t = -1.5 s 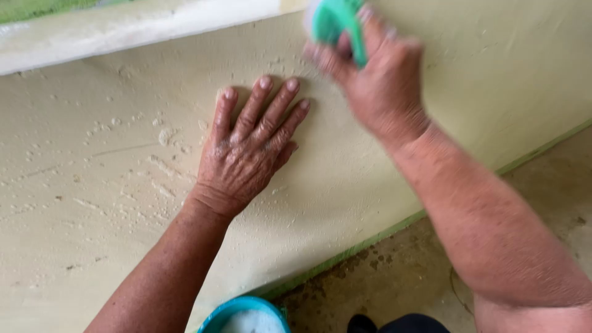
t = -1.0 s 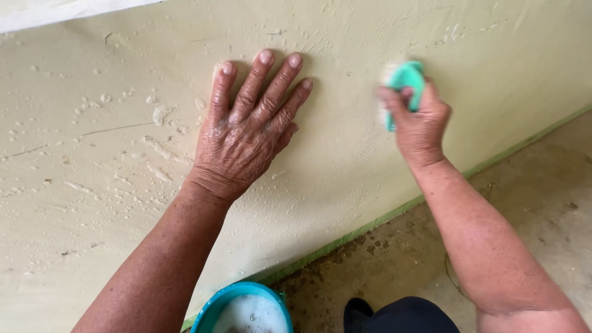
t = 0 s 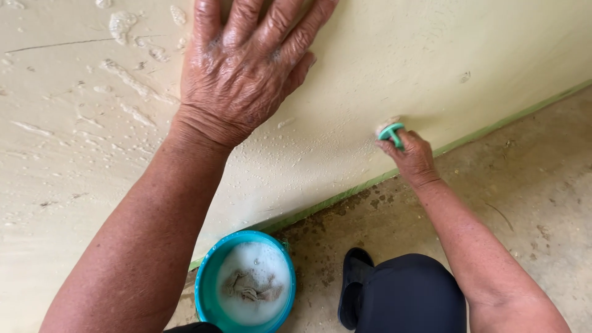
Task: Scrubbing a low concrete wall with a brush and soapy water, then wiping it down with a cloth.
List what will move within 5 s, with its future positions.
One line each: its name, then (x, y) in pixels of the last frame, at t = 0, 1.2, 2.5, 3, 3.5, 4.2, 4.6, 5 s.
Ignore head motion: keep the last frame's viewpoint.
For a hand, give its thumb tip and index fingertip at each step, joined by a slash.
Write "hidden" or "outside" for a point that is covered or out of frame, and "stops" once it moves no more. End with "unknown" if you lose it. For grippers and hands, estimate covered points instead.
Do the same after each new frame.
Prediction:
green scrub brush: (390, 131) hidden (400, 150) (365, 160) (368, 158) (294, 153) (351, 124) (263, 208)
left hand: (296, 66)/(321, 1) (297, 207)/(310, 178) (302, 212)/(312, 194) (299, 210)/(311, 194) (303, 211)/(311, 193) (201, 199)/(216, 177) (193, 206)/(205, 185) (214, 198)/(225, 179)
right hand: (381, 136)/(384, 130) (273, 221)/(272, 211) (388, 155)/(385, 159) (365, 173)/(370, 175) (365, 168)/(364, 164) (278, 164)/(281, 169) (329, 124)/(329, 127) (257, 225)/(256, 216)

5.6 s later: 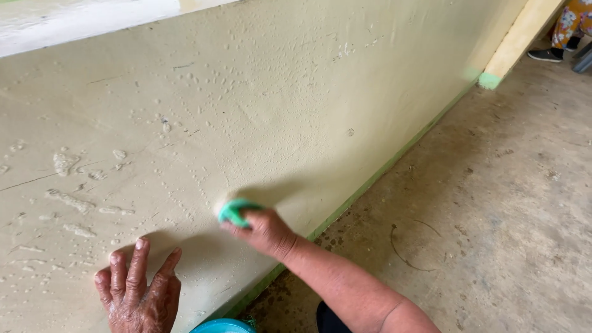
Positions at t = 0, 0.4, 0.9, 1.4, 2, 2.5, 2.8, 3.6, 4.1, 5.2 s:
green scrub brush: (237, 211) (266, 155) (306, 133) (226, 195) (54, 196) (22, 231) (81, 200) (151, 113) (285, 66) outside
left hand: (165, 273)/(175, 254) (174, 267)/(182, 244) (175, 268)/(184, 247) (166, 283)/(168, 257) (191, 296)/(192, 273) (151, 309)/(149, 285) (112, 319)/(113, 290) (140, 285)/(140, 265) (142, 278)/(143, 259) (150, 311)/(146, 288)
right hand: (226, 222)/(231, 219) (255, 160)/(254, 158) (297, 133)/(301, 141) (216, 211)/(221, 207) (11, 251)/(47, 246) (6, 242)/(32, 247) (61, 234)/(75, 238) (133, 137)/(155, 135) (285, 58)/(288, 71) outside

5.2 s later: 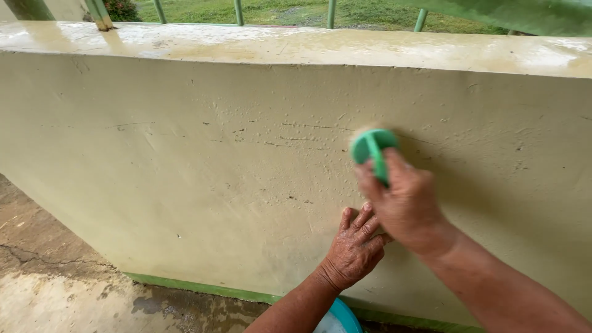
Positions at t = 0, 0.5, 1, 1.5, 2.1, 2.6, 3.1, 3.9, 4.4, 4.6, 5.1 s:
green scrub brush: (374, 153) (487, 129) (519, 124) (591, 184) (536, 219) (491, 232) (436, 247) (417, 264) (431, 264) (421, 291) (423, 278)
left hand: (379, 249)/(390, 234) (375, 238)/(388, 228) (386, 194)/(400, 166) (492, 186)/(523, 140) (512, 202)/(541, 142) (380, 252)/(395, 228) (375, 263)/(390, 240) (374, 265)/(393, 247) (384, 270)/(392, 244) (388, 273)/(402, 249) (389, 276)/(411, 256)
right hand: (362, 169)/(362, 158) (447, 130)/(447, 132) (518, 121)/(515, 114) (578, 180)/(577, 176) (521, 217)/(527, 206) (460, 228)/(463, 220) (416, 255)/(428, 258) (395, 273)/(397, 267) (402, 276)/(401, 266) (405, 288)/(408, 289) (411, 291)/(408, 285)

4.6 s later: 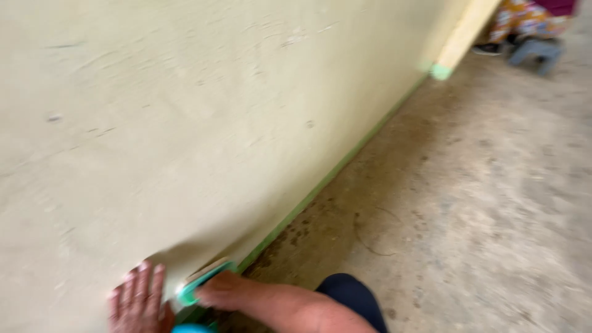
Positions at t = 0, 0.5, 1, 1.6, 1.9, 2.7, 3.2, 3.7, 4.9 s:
green scrub brush: (205, 280) (203, 265) (255, 174) (280, 171) (287, 155) (285, 151) (289, 152) (289, 148) (300, 143)
left hand: (167, 300)/(158, 269) (155, 314)/(155, 279) (155, 310)/(156, 275) (157, 309)/(159, 275) (157, 308)/(162, 277) (152, 304)/(160, 275) (172, 278)/(180, 248) (263, 160)/(282, 131) (273, 134)/(295, 94)
right hand: (190, 294)/(194, 291) (204, 285)/(196, 284) (245, 180)/(246, 183) (286, 152)/(284, 166) (296, 136)/(292, 151) (293, 134)/(291, 151) (298, 136)/(296, 152) (294, 134)/(291, 149) (316, 130)/(308, 142)

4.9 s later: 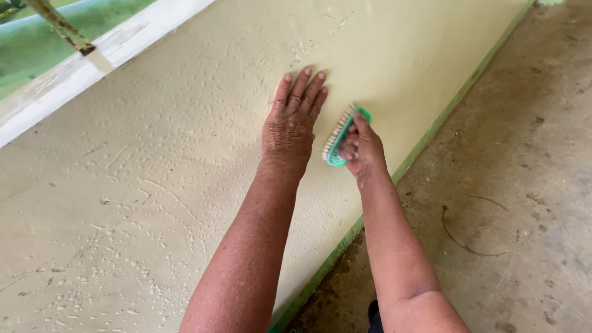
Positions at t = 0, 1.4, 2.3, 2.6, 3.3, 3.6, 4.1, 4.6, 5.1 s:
green scrub brush: (345, 136) (324, 116) (310, 107) (329, 112) (351, 133) (342, 172) (341, 158) (340, 190) (335, 210)
left hand: (310, 134)/(324, 87) (288, 139)/(310, 97) (291, 149)/(294, 79) (290, 150)/(296, 81) (304, 179)/(322, 147) (295, 184)/(321, 150) (301, 199)/(325, 165) (300, 202)/(323, 171) (301, 209)/(322, 176)
right hand: (360, 118)/(354, 133) (326, 118)/(332, 110) (295, 118)/(331, 88) (320, 113)/(352, 91) (342, 124)/(367, 115) (339, 159)/(359, 154) (335, 151)/(352, 147) (340, 178)/(355, 181) (339, 190)/(349, 196)

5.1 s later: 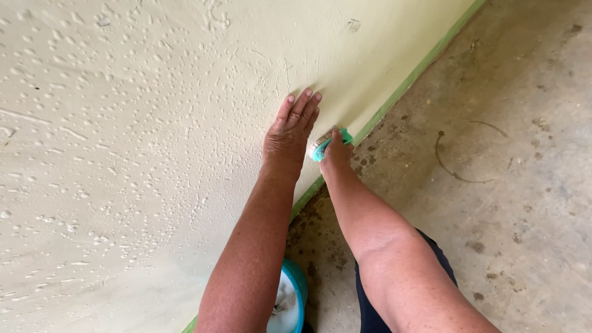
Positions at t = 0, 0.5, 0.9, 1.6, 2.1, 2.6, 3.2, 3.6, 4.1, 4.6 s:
green scrub brush: (330, 144) (330, 146) (330, 147) (325, 149) (321, 155) (345, 118) (351, 91) (326, 129) (310, 159) (322, 86)
left hand: (289, 145)/(316, 106) (289, 156)/(314, 125) (293, 159)/(313, 129) (291, 160)/(309, 134) (291, 163)/(310, 135) (290, 161)/(310, 134) (295, 158)/(310, 134) (278, 157)/(300, 128) (272, 182)/(289, 158) (254, 125)/(279, 89)
right hand: (337, 122)/(348, 128) (338, 133)/(332, 136) (336, 133)/(343, 141) (331, 131)/(341, 133) (330, 136)/(337, 144) (348, 102)/(360, 109) (352, 75)/(365, 78) (331, 116)/(339, 124) (316, 144)/(324, 158) (322, 78)/(336, 85)

